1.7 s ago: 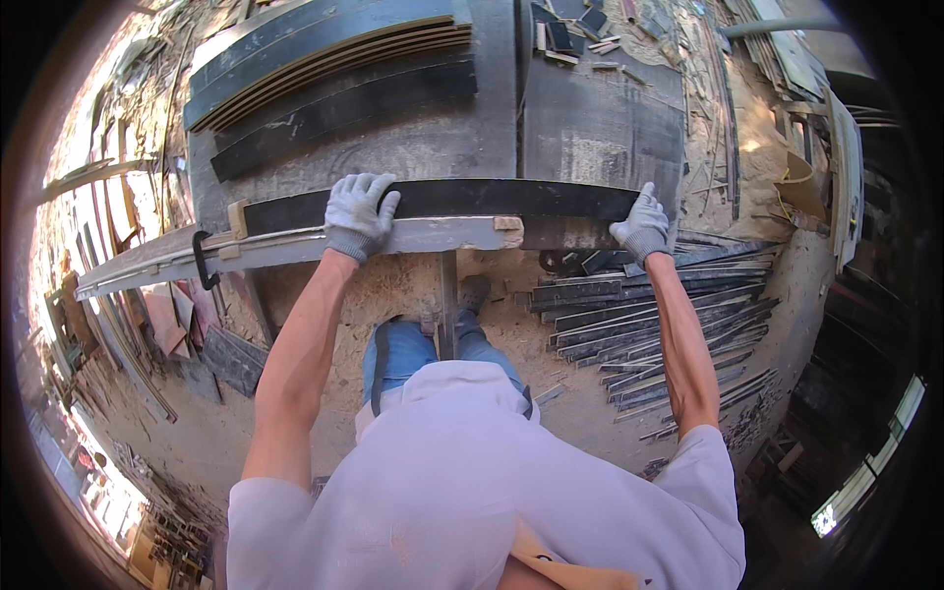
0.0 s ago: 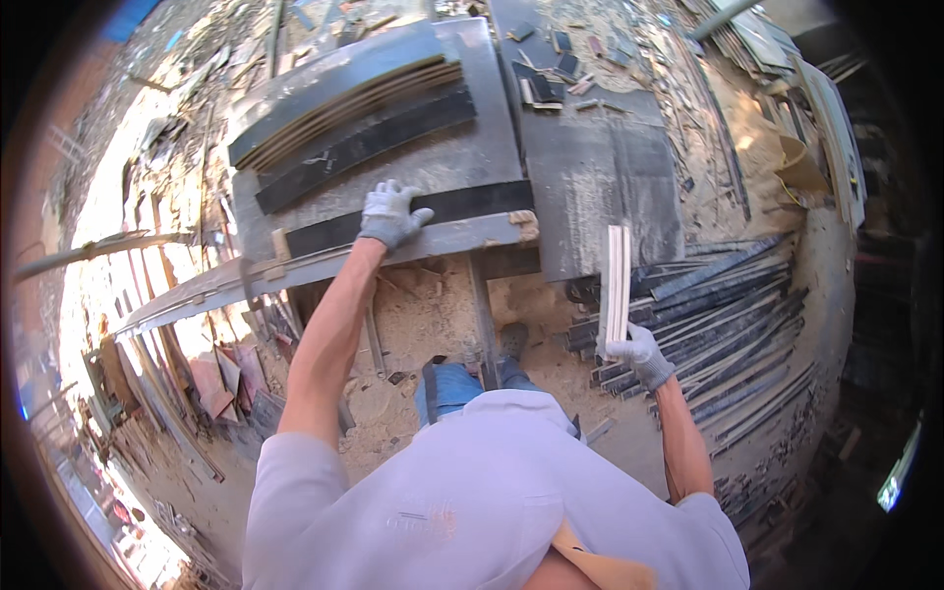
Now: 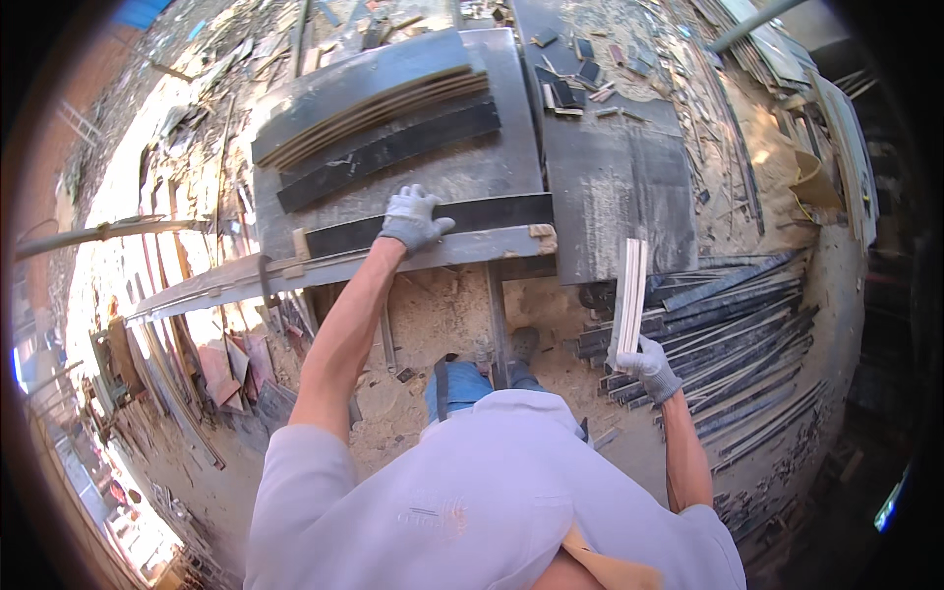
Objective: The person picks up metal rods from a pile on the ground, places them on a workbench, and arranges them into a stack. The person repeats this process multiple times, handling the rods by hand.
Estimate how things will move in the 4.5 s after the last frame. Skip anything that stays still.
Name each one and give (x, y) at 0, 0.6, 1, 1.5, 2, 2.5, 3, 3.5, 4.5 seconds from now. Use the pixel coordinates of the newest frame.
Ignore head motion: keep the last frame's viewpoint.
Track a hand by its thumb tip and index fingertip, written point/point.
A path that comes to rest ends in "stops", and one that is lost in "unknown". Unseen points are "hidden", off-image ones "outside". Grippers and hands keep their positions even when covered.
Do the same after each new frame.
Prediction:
bundle of black plywood strips: (435, 218) (405, 147) (409, 146) (417, 153) (416, 173) (409, 165) (395, 128) stops
short bundle of plywood pieces: (630, 299) (638, 215) (636, 218) (652, 230) (640, 227) (639, 241) (596, 218) (559, 249) (566, 239)
sliding metal saw table with fence: (406, 174) (425, 179) (425, 179) (425, 179) (425, 179) (425, 179) (425, 179) (425, 179) (420, 204)
left hand: (449, 224)/(436, 202) (412, 156)/(402, 136) (421, 189)/(411, 127) (418, 180)/(419, 131) (422, 194)/(426, 149) (412, 191)/(427, 138) (441, 173)/(407, 114) (514, 298)/(520, 236) (522, 286)/(527, 221)
right hand: (619, 359)/(615, 347) (637, 270)/(637, 262) (639, 275)/(636, 260) (653, 290)/(652, 271) (640, 286)/(639, 270) (639, 295)/(640, 278) (635, 265)/(637, 230) (602, 256)/(585, 227) (617, 248)/(606, 210)

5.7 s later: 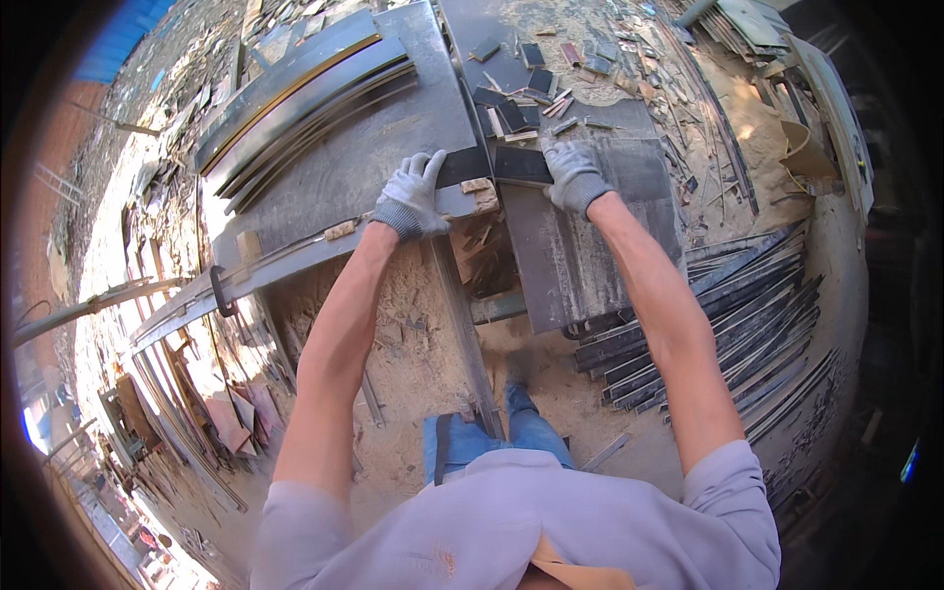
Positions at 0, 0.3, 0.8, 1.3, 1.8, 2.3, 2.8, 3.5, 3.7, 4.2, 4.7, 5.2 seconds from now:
short bundle of plywood pieces: (524, 165) (594, 283) (644, 383) (666, 416) hidden hidden hidden hidden hidden hidden hidden hidden
small stack of black plywood blocks: (460, 165) (455, 170) (530, 288) (647, 392) hidden hidden hidden hidden hidden hidden hidden hidden
sliding metal saw table with fence: (342, 155) (345, 162) (362, 251) (362, 251) (362, 251) (385, 324) (398, 378) (444, 432) stops
left hand: (445, 219)/(438, 151) (461, 215)/(431, 152) (524, 312)/(528, 295) (629, 415)/(631, 406) (593, 430)/(589, 407) (453, 422)/(439, 415) (453, 443)/(446, 433) (340, 386)/(353, 381) (471, 429)/(473, 425) (653, 490)/(638, 484) (704, 449)/(704, 446) (738, 488)/(733, 484)
right hand: (548, 190)/(546, 139) (602, 308)/(587, 285) (645, 420)/(628, 389) (637, 453)/(648, 430) (702, 465)/(693, 466) (817, 427)/(818, 409) (538, 361)/(544, 342) (556, 519)/(551, 522) (511, 546)/(503, 548) (539, 556)/(531, 552) (566, 533)/(555, 529) (668, 544)/(663, 543)

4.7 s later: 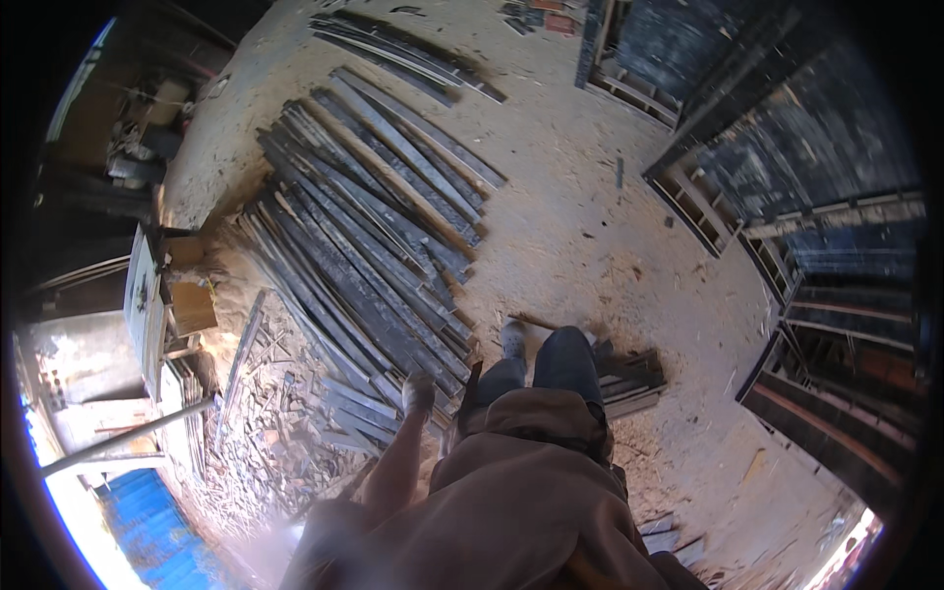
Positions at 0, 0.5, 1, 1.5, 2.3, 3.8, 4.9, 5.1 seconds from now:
long black plywood strip: (423, 125) (423, 125) (423, 125) (454, 167) (461, 205) (395, 506) (442, 527) (445, 532)
left hand: (427, 383)/(428, 378) (466, 204)/(469, 213) (524, 219)/(524, 220) (532, 213)/(525, 216) (519, 281)/(501, 286) outside (469, 589)/outside outside/(474, 588)
right hand: (599, 466)/(601, 468) (627, 223)/(630, 231) (517, 178)/(526, 172) (488, 198)/(494, 192) (427, 165)/(446, 202) (376, 402)/(365, 407) (376, 510)/(365, 518) (390, 520)/(380, 528)

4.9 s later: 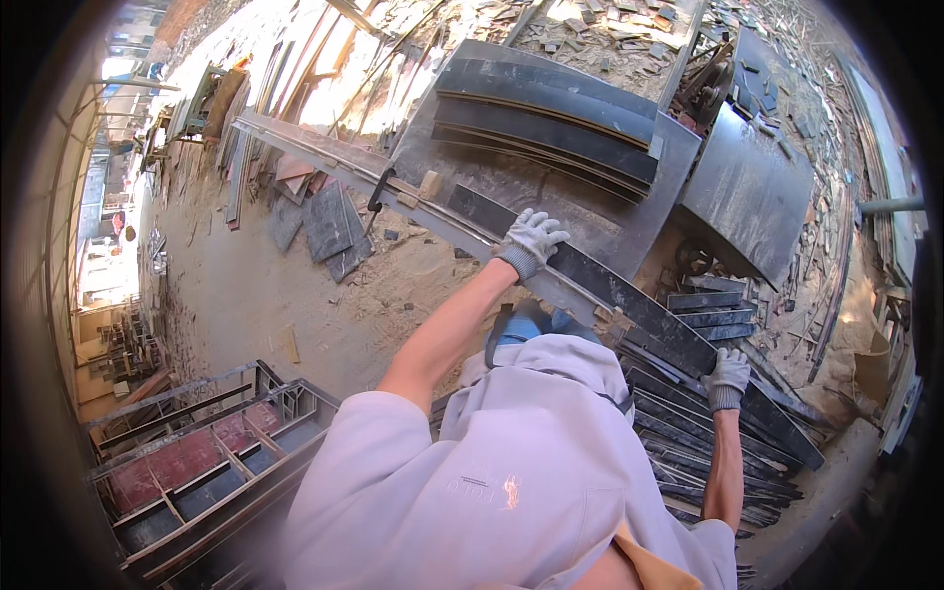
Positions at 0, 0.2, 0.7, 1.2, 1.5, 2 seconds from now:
long black plywood strip: (619, 295) (618, 297) (635, 311) (634, 299) (632, 300) (638, 305)
sliding metal saw table with fence: (528, 192) (528, 192) (551, 195) (553, 181) (556, 177) (562, 180)
left hand: (553, 252)/(564, 236) (529, 240)/(543, 232) (535, 252)/(544, 235) (539, 233)/(549, 222) stops
right hand: (707, 378)/(724, 354) (691, 363)/(706, 336) (681, 365)/(693, 342) (674, 350)/(695, 323) stops

